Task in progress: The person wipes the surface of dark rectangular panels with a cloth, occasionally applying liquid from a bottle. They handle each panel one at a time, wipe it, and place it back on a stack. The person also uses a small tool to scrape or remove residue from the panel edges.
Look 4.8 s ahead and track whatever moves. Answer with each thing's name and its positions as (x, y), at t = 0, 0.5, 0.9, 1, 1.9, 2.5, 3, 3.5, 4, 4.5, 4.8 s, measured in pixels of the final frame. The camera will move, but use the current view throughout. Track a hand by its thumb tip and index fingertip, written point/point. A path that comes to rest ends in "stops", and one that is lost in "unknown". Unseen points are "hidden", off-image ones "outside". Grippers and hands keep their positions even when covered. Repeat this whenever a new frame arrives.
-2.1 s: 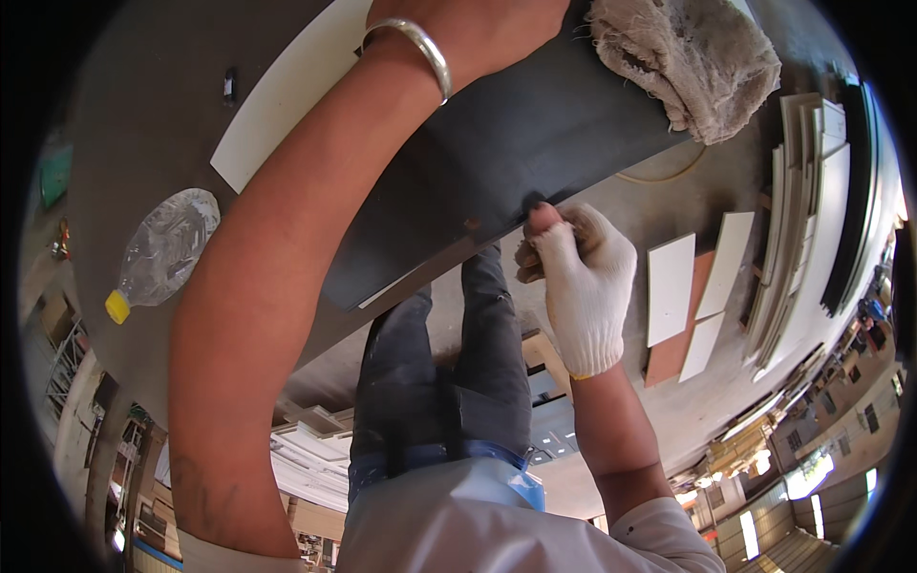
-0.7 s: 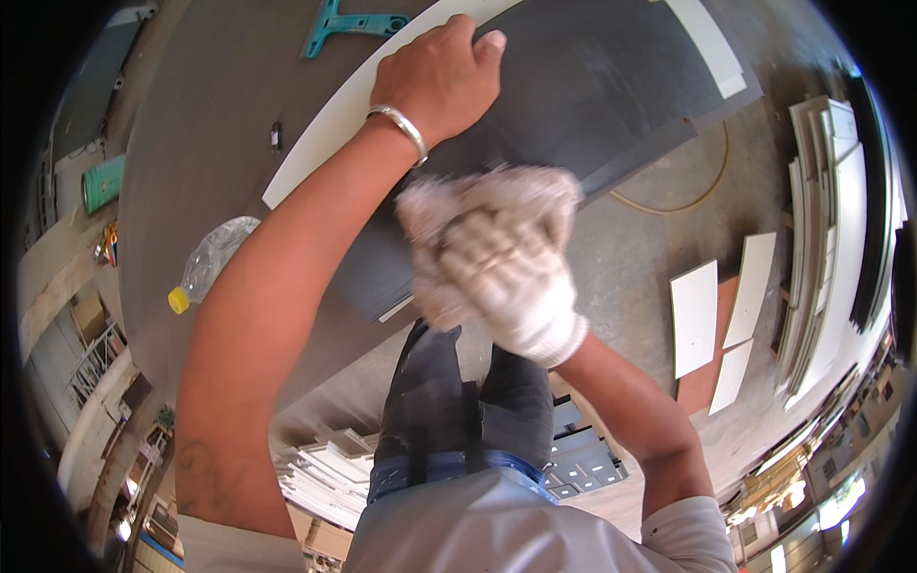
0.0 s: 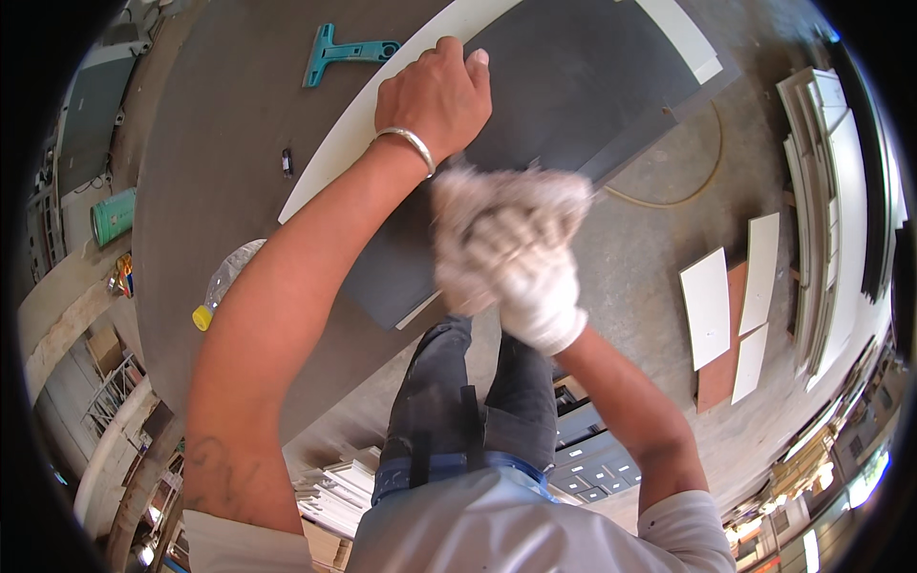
beige wiping cloth: (502, 226) (499, 219) (680, 86) (729, 127) (697, 157) (543, 443) (561, 396) (583, 391) (582, 397) (579, 394) (585, 389)
dark rectangular panel with drilled holes: (537, 122) (537, 122) (537, 122) (542, 112) (527, 422) (567, 427) (539, 428) (541, 414) (535, 424) stops
left hand: (478, 57)/(446, 71) (468, 67)/(439, 78) (475, 72)/(445, 80) (487, 77)/(451, 83) (544, 416)/(518, 420) (584, 427)/(579, 428) (554, 428)/(548, 428) (559, 410)/(546, 425) (549, 414)/(524, 426) (551, 420)/(530, 423) (555, 422)/(533, 422)
right hand: (510, 262)/(488, 237) (509, 248)/(479, 215) (695, 117)/(689, 94) (745, 144)/(740, 124) (783, 145)/(655, 157) (540, 461)/(520, 436) (551, 415)/(551, 391) (573, 407)/(570, 386) (573, 410)/(569, 393) (570, 407)/(566, 389) (574, 402)/(570, 383)

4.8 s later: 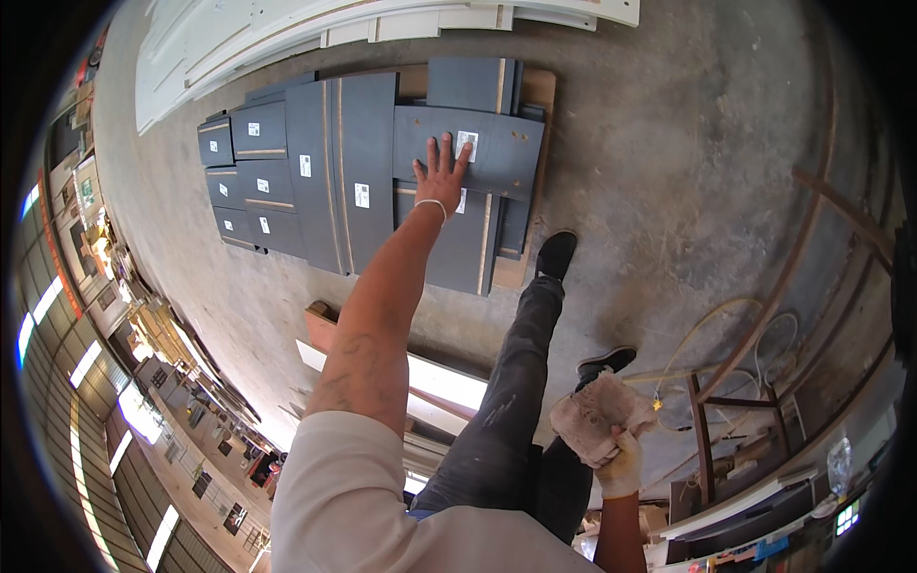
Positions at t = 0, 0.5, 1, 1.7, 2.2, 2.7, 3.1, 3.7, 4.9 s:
beige wiping cloth: (600, 415) (600, 415) (603, 406) (623, 423) (618, 414) (628, 415) (623, 415) (622, 416) (686, 538)
left hand: (448, 182)/(468, 143) (535, 175)/(487, 122) (536, 181)/(486, 125) (503, 222)/(505, 180) (527, 184)/(536, 168) (528, 186)/(537, 167) (525, 188)/(535, 164) (518, 195)/(530, 167) (716, 484)/(722, 471)
right hand: (616, 427)/(620, 406) (617, 421)/(619, 404) (619, 416)/(613, 400) (636, 438)/(635, 416) (632, 431)/(629, 409) (637, 430)/(638, 409) (632, 430)/(640, 411) (638, 432)/(636, 411) (673, 553)/(690, 535)

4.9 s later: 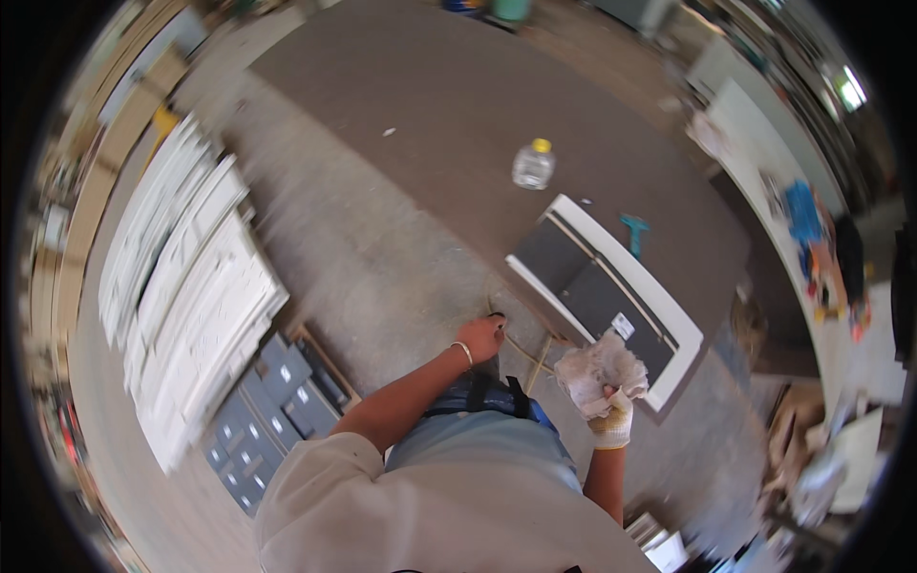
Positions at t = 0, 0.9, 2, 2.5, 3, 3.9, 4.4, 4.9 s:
beige wiping cloth: (599, 372) (614, 358) (648, 337) (649, 340) (649, 343) (625, 303) (598, 271) (587, 257)
left hand: (501, 333)/(503, 324) (585, 304)/(607, 282) (629, 137)/(642, 157) unknown
right hand: (612, 393)/(614, 367) (596, 357)/(625, 363) (629, 335)/(656, 332) (630, 337)/(658, 333) (631, 341)/(656, 337) (611, 301)/(623, 286) (598, 292)/(602, 267) (576, 270)/(577, 250)

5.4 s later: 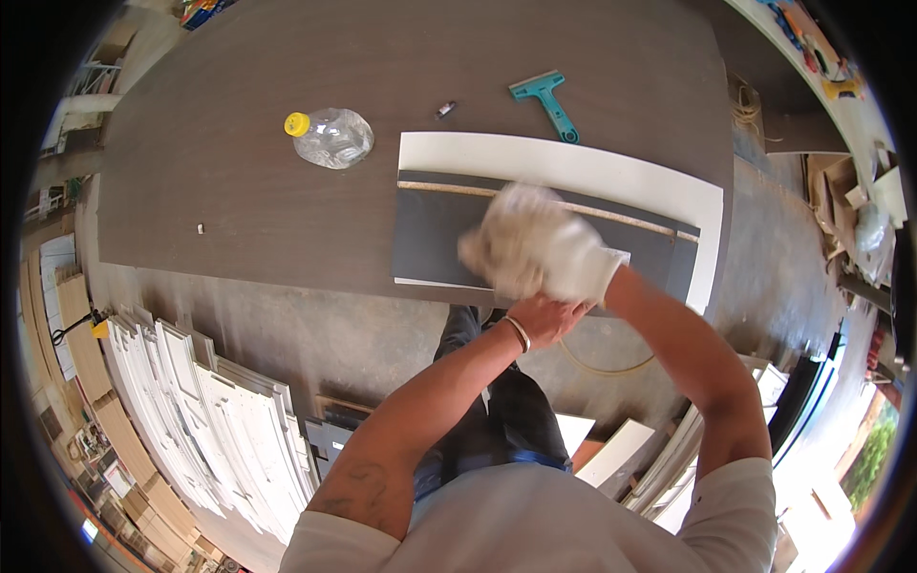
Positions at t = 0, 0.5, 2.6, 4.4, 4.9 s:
beige wiping cloth: (516, 236) (560, 234) (579, 311) (580, 382) (611, 383)
dark rectangular panel with groove: (580, 251) (580, 251) (580, 251) (576, 268) (605, 240)
left hand: (577, 313)/(597, 284) (560, 312)/(574, 294) (590, 221)/(587, 194) (539, 294)/(582, 272) (584, 206)/(579, 181)
right hand: (513, 250)/(491, 233) (565, 270)/(553, 233) (569, 307)/(588, 290) (594, 398)/(583, 376) (625, 405)/(617, 382)

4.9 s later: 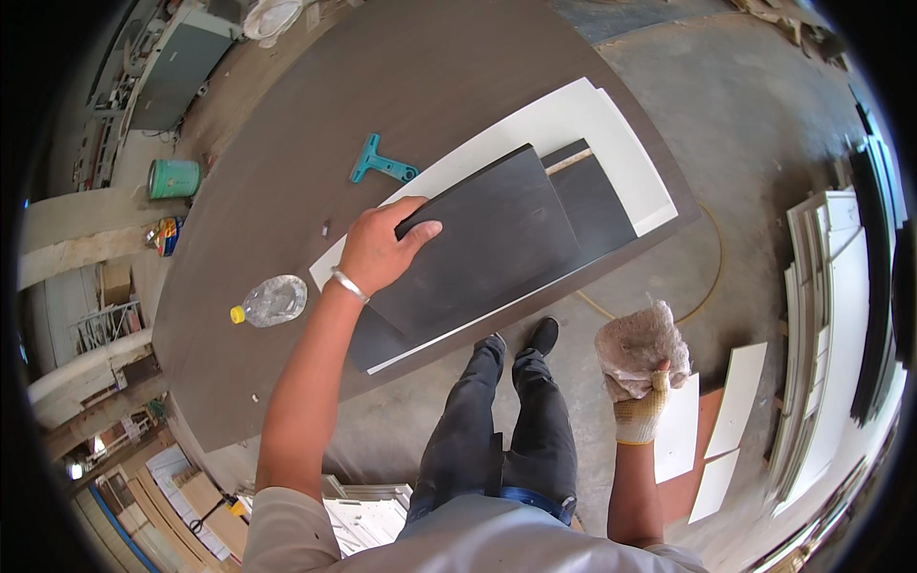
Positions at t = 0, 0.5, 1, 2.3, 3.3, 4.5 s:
beige wiping cloth: (642, 348) (502, 293) (554, 197) (447, 346) (566, 261) (609, 217)
dark rectangular panel with groove: (470, 244) (492, 255) stops
left hand: (435, 230)/(426, 210) (471, 291)/(444, 242) (485, 295)/(458, 245) (444, 239)/(431, 217) (448, 232)/(431, 211) (443, 242)/(429, 218)
right hand: (666, 364)/(652, 341) (494, 324)/(490, 279) (551, 216)/(532, 187) (432, 375)/(410, 343) (552, 301)/(542, 268) (596, 265)/(587, 216)

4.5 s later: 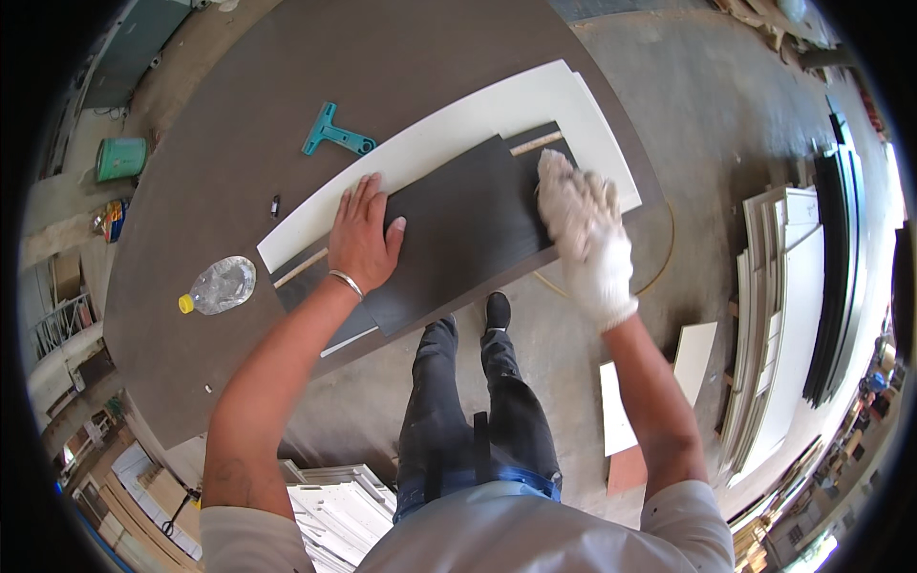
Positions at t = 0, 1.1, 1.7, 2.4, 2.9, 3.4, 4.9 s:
beige wiping cloth: (573, 198) (541, 138) (427, 189) (378, 220) (389, 291) (391, 292) (507, 213)
left hand: (398, 218)/(383, 192) (405, 213)/(392, 182) (506, 291)/(511, 254) (508, 288)/(508, 255) (486, 267)/(490, 242) (469, 265)/(467, 240) (373, 227)/(361, 211)
right hand: (556, 245)/(551, 196) (552, 169)/(534, 132) (429, 222)/(398, 195) (399, 239)/(364, 223) (403, 278)/(373, 277) (397, 285)/(382, 284) (492, 253)/(471, 219)

